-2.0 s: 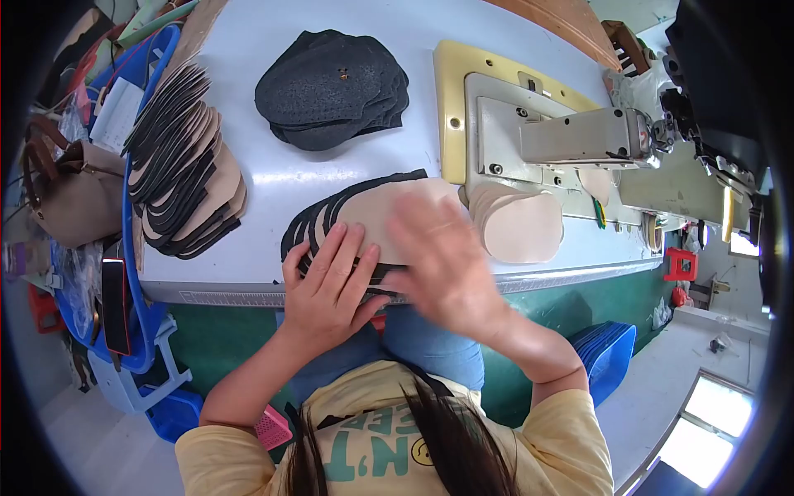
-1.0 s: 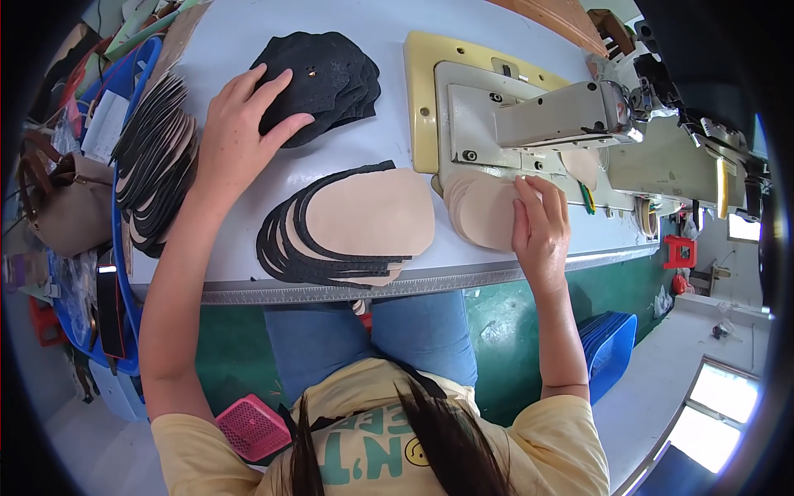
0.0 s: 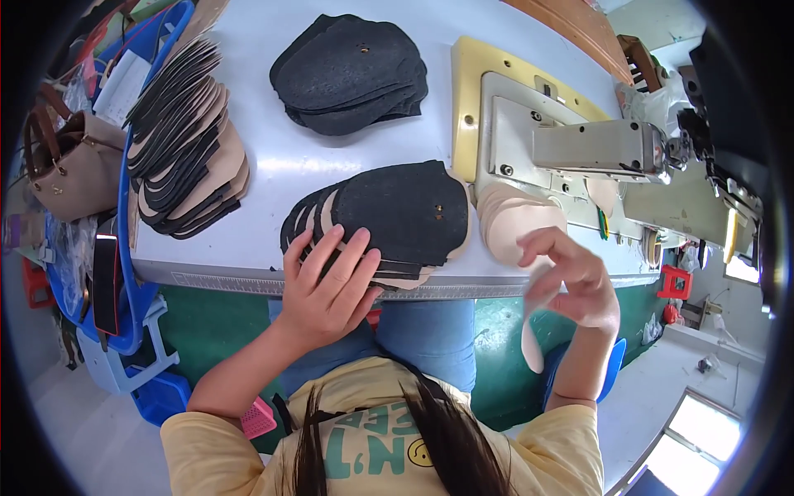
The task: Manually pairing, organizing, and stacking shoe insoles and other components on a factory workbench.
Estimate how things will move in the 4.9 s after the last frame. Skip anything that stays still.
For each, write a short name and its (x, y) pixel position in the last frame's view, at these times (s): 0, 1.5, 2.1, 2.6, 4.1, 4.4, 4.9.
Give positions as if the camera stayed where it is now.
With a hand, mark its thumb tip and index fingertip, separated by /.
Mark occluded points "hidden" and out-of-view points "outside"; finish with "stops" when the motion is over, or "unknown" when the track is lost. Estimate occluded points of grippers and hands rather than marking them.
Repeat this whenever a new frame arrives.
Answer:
stack of paired black and beige pieces: (366, 248) (370, 239) (383, 243) (362, 181) (247, 2) stops
pile of black leather pieces: (349, 78) (349, 78) (349, 78) (349, 78) (359, 84) (366, 106) (364, 104)
black leather piece with stud: (397, 216) (383, 164) (385, 189) hidden hidden hidden hidden
beige oval piece: (536, 320) (403, 209) (403, 234) hidden hidden hidden hidden
black leather piece with stud: (337, 60) (337, 60) (337, 60) (337, 60) (355, 65) (372, 117) (361, 126)
left hand: (371, 287)/(372, 253) (355, 266)/(390, 213) (353, 289)/(385, 250) (336, 226)/(338, 152) (372, 116)/(359, 29) (370, 168)/(415, 112) (371, 185)/(376, 128)
right hand: (547, 316)/(531, 308) (417, 296)/(429, 217) (414, 292)/(405, 242) (361, 231)/(411, 135) (542, 241)/(548, 215) (544, 227)/(546, 203) (545, 229)/(545, 220)

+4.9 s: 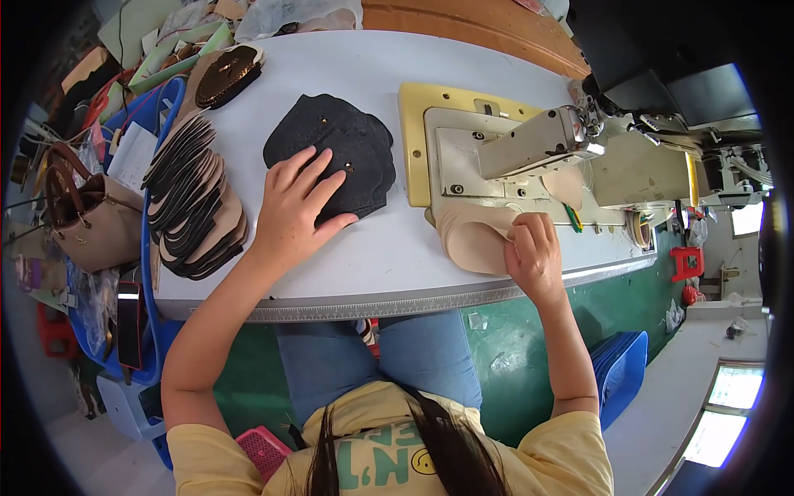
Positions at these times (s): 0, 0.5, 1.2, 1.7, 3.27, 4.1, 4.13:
black leather piece with stud: (329, 176) (329, 177) (345, 275) (345, 249) (335, 244) hidden hidden
beige oval piece: (484, 244) (496, 243) (406, 266) (365, 277) (355, 273) stops
black leather piece with stud: hidden hidden (340, 175) (340, 175) (339, 173) (364, 271) (360, 271)
beige oval piece: hidden hidden (474, 234) (474, 234) (483, 244) (491, 246) (490, 247)
left hand: (347, 224)/(341, 175) (331, 205)/(337, 177) (327, 314)/(326, 293) (325, 319)/(329, 301) (335, 217)/(329, 170) (356, 314)/(348, 269) (354, 313)/(346, 269)
right hand: (513, 236)/(509, 227) (506, 271)/(512, 260) (446, 248)/(441, 236) (402, 254)/(397, 242) (512, 227)/(508, 212) (507, 240)/(523, 238) (505, 244)/(520, 242)

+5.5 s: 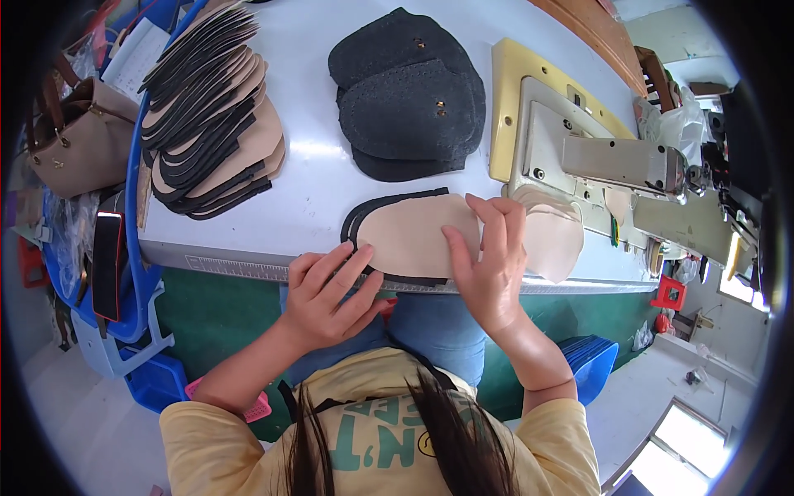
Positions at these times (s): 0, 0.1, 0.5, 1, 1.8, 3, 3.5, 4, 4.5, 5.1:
black leather piece with stud: (407, 112) (407, 112) (405, 109) (401, 110) (411, 236) (414, 191) (426, 192) (426, 192) hidden hidden
beige oval piece: (552, 242) (552, 242) (541, 240) (538, 237) (530, 238) (420, 233) (434, 222) (434, 222) hidden hidden
beige oval piece: hidden hidden hidden hidden hidden hidden (443, 262) (534, 213) (480, 238) (426, 238)
black leather piece with stud: hidden hidden hidden hidden (403, 109) (403, 109) (403, 109) (405, 114) (398, 230) (396, 192)
left hand: (379, 300)/(374, 275) (375, 295)/(366, 272) (397, 161)/(408, 108) (393, 164)/(402, 113) (396, 279)/(407, 247) (402, 254)/(397, 196) (415, 263)/(391, 193) (389, 157)/(397, 119) (397, 295)/(397, 261) (382, 289)/(386, 265)
right hand: (451, 230)/(467, 209) (466, 229)/(486, 208) (554, 235)/(564, 221) (549, 235)/(570, 230) (559, 229)/(561, 222) (454, 220)/(458, 193) (506, 258)/(513, 265) (574, 235)/(580, 226) (525, 230)/(525, 216) (468, 220)/(465, 204)

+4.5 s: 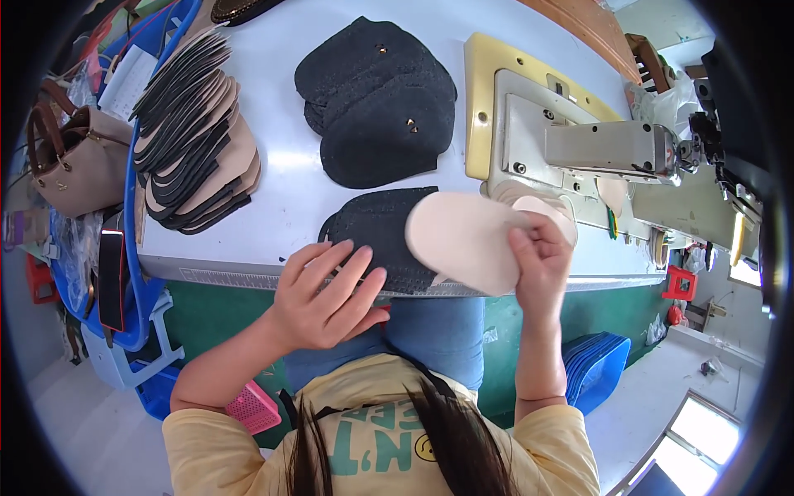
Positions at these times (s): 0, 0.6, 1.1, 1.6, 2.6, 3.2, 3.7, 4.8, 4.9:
beige oval piece: (468, 241) (410, 241) (401, 234) (457, 266) stops
black leather piece with stud: (378, 236) (378, 198) (383, 280) (379, 277) hidden hidden hidden hidden hidden
black leather piece with stud: (385, 136) (385, 136) (385, 136) (387, 124) (400, 238) (398, 239) (404, 240) (401, 242) (397, 240)
beige oval piece: (546, 216) (546, 216) (546, 216) (537, 232) (536, 237) (536, 332) (493, 268) (564, 237) (552, 244)
left hand: (381, 300)/(378, 266) (369, 294)/(370, 271) (350, 279)/(349, 262) (378, 169)/(396, 103) (406, 305)/(420, 238) (373, 289)/(375, 270) (369, 288)/(373, 273) (361, 289)/(372, 275) (360, 289)/(370, 276)
right hand: (513, 229)/(513, 215) (452, 222)/(448, 206) (462, 251)/(479, 226) (563, 229)/(565, 208) (547, 230)/(568, 237) (562, 322)/(570, 313) (534, 248)/(536, 234) (572, 215)/(571, 191) (568, 225)/(573, 204)

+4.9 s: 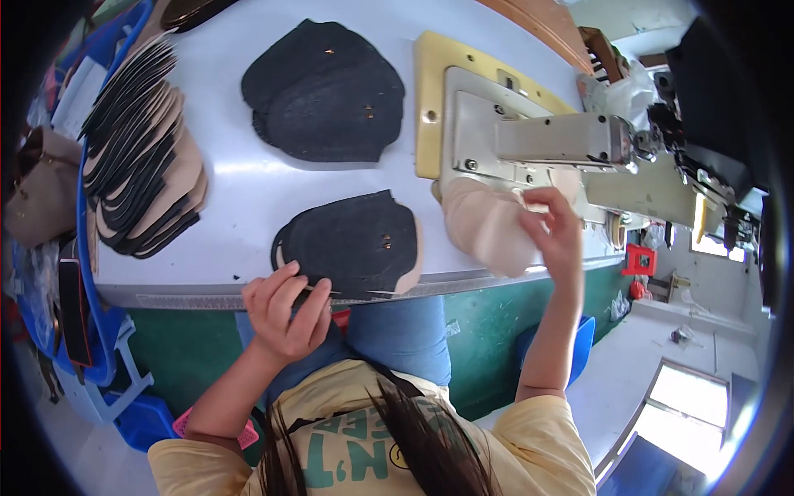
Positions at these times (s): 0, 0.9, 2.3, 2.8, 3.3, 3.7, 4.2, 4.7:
black leather piece with stud: (351, 244) (339, 240) (326, 212) (334, 202) (334, 200) hidden hidden hidden
beige oval piece: (509, 236) (490, 235) (372, 250) (360, 241) (410, 268) stops
black leather piece with stud: (337, 118) (337, 118) (337, 118) (337, 118) (332, 115) (350, 236) stops
left hand: (318, 298)/(327, 284) (306, 291)/(313, 278) (352, 310)/(336, 289) (340, 302)/(321, 273) (290, 154)/(317, 111) (328, 290)/(340, 245) (317, 299)/(323, 273) (318, 298)/(317, 273)
right hand: (524, 216)/(528, 194) (499, 236)/(518, 230) (386, 207)/(378, 201) (418, 257)/(416, 238) (511, 242)/(523, 215) (545, 224)/(544, 215) (522, 232)/(529, 210) (534, 233)/(542, 232)

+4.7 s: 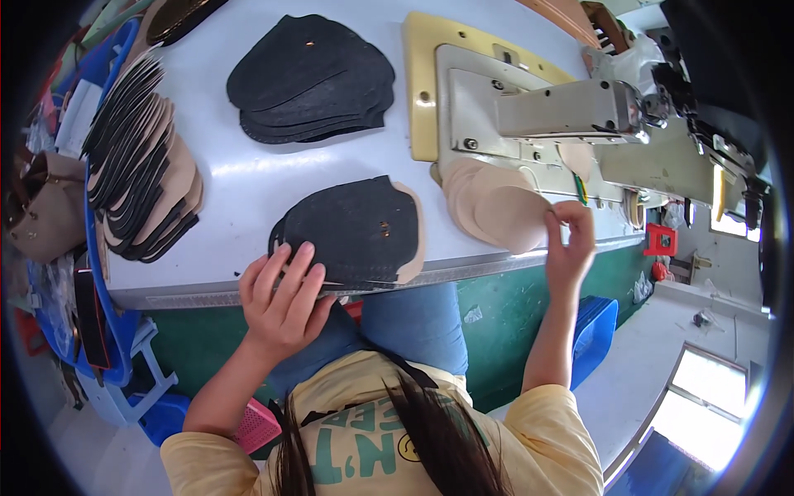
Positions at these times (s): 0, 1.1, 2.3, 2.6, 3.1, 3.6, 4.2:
black leather piece with stud: (351, 231) (314, 228) (335, 187) (335, 187) hidden hidden hidden
beige oval piece: (512, 218) (378, 233) (362, 229) (362, 229) hidden hidden hidden
black leather piece with stud: (289, 61) (289, 61) (314, 70) (307, 93) (330, 226) (347, 186) (353, 179)
beige oval piece: hidden (512, 205) (510, 206) (509, 210) (410, 229) (379, 229) (424, 252)
left hand: (323, 290)/(319, 265) (340, 296)/(332, 270) (320, 91)/(310, 48) (307, 132)/(325, 91) (340, 295)/(332, 260) (338, 292)/(330, 261) (321, 134)/(315, 80)
right hand: (547, 215)/(554, 214) (417, 196)/(420, 184) (529, 209)/(541, 191) (549, 209)/(553, 208) (459, 195)/(459, 185) (423, 197)/(424, 185) (527, 204)/(528, 186)

